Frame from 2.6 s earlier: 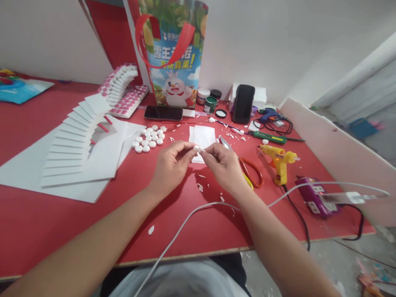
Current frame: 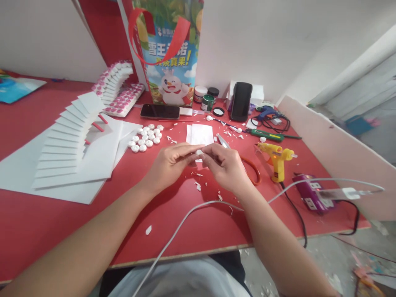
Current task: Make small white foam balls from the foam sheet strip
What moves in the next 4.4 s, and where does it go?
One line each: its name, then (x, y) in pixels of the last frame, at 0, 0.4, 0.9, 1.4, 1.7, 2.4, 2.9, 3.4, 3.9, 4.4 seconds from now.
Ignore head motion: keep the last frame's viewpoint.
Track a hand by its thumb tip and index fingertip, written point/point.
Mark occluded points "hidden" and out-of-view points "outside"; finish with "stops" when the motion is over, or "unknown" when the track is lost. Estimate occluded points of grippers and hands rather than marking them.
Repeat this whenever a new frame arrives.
left hand: (202, 155)/(205, 151) (198, 152)/(206, 153) (194, 150)/(200, 151) (197, 148)/(198, 148) (197, 151)/(200, 149) (198, 153)/(202, 152) (193, 150)/(199, 149) (195, 151)/(199, 149) (199, 149)/(200, 150) (195, 153)/(203, 148)
right hand: (201, 155)/(200, 160) (198, 152)/(199, 158) (203, 147)/(198, 154) (198, 149)/(199, 160) (199, 152)/(196, 163) (202, 152)/(197, 160) (204, 140)/(195, 155) (205, 143)/(201, 155) (199, 151)/(202, 157) (201, 155)/(199, 162)

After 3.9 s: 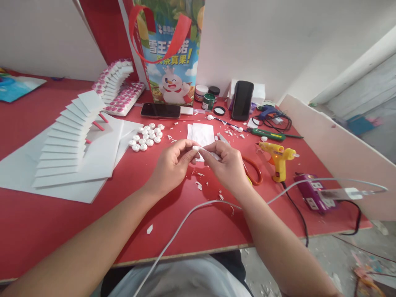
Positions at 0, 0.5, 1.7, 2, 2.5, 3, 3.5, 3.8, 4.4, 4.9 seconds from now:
right hand: (200, 150)/(203, 156) (201, 155)/(200, 161) (196, 156)/(202, 151) (200, 154)/(204, 159) (201, 155)/(200, 159) (202, 152)/(201, 159) (200, 157)/(200, 164) (198, 155)/(198, 159) (196, 151)/(193, 152) (197, 157)/(195, 152)

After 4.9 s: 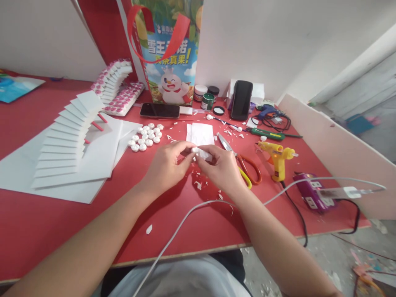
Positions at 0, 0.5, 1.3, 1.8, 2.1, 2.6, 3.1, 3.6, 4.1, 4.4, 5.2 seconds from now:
white foam strip rolled into a ball: (198, 152) (198, 151) (193, 146) (180, 144) (185, 147) (195, 157) (196, 155) (200, 156) (196, 156) (197, 156) (193, 153)
left hand: (197, 153)/(198, 150) (197, 153)/(198, 149) (190, 144)/(192, 139) (193, 148)/(193, 150) (196, 154)/(195, 155) (200, 162)/(197, 166) (199, 159)/(195, 164) (198, 157)/(199, 159) (194, 157)/(197, 158) (193, 157)/(196, 156) (190, 154)/(195, 152)
right hand: (196, 157)/(195, 152) (200, 153)/(196, 162) (213, 137)/(200, 144) (222, 132)/(210, 145) (211, 142)/(208, 145) (201, 157)/(203, 157) (200, 155)/(202, 151) (211, 146)/(209, 143) (198, 161)/(198, 160) (196, 160)/(196, 156) (202, 148)/(200, 147)

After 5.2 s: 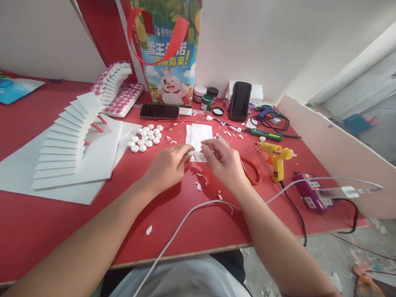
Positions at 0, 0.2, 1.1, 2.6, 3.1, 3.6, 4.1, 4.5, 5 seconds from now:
right hand: (202, 149)/(200, 147) (196, 158)/(196, 149) (203, 141)/(200, 151) (196, 155)/(198, 160) (197, 156)/(201, 157) (196, 153)/(199, 152) (196, 156)/(197, 154) (199, 156)/(202, 162) (200, 161)/(200, 166)

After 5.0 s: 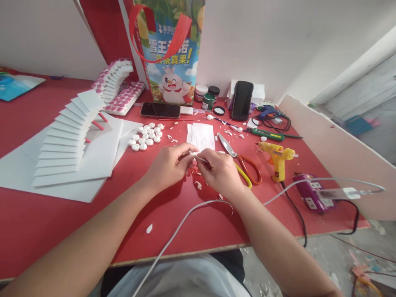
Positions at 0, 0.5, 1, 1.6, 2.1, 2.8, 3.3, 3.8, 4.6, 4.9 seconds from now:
left hand: (198, 155)/(199, 157) (198, 154)/(196, 153) (194, 156)/(201, 153) (197, 157)/(200, 154) (202, 154)/(198, 153) (205, 160)/(202, 158) (202, 163)/(197, 162) (202, 158)/(207, 154) (200, 153)/(204, 153) (205, 156)/(204, 158)
right hand: (201, 160)/(201, 165) (198, 153)/(198, 158) (208, 146)/(203, 148) (198, 157)/(202, 154) (203, 156)/(202, 161) (206, 160)/(199, 163) (203, 160)/(197, 165) (201, 155)/(202, 162) (202, 156)/(204, 153) (203, 154)/(205, 155)

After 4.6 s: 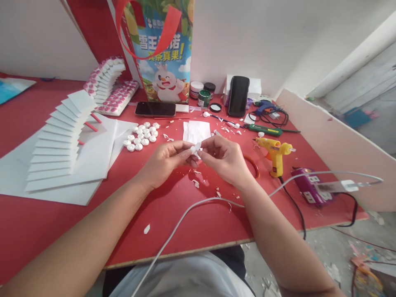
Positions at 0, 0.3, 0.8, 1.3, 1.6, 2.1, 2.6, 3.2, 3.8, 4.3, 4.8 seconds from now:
white foam strip rolled into a ball: (196, 149) (197, 150) (192, 152) (186, 148) (182, 148) (183, 148) (194, 151) (200, 156) stops
yellow hot glue gun: (276, 151) (276, 151) (276, 151) (276, 151) (276, 151) (275, 151) (278, 152) (244, 172) stops
left hand: (196, 150)/(200, 151) (201, 153)/(200, 155) (193, 151)/(192, 156) (187, 150)/(190, 151) (185, 150)/(186, 152) (185, 148)/(188, 151) (197, 152)/(198, 151) (204, 159)/(202, 155) (206, 161)/(203, 158) stops
right hand: (198, 154)/(200, 150) (199, 151)/(201, 152) (212, 141)/(211, 148) (239, 171)/(242, 168) (259, 165)/(261, 168) (270, 160)/(274, 166) (264, 157)/(267, 158) (234, 181)/(236, 191) (231, 184)/(239, 198) (232, 183)/(247, 199) (232, 183)/(244, 198)

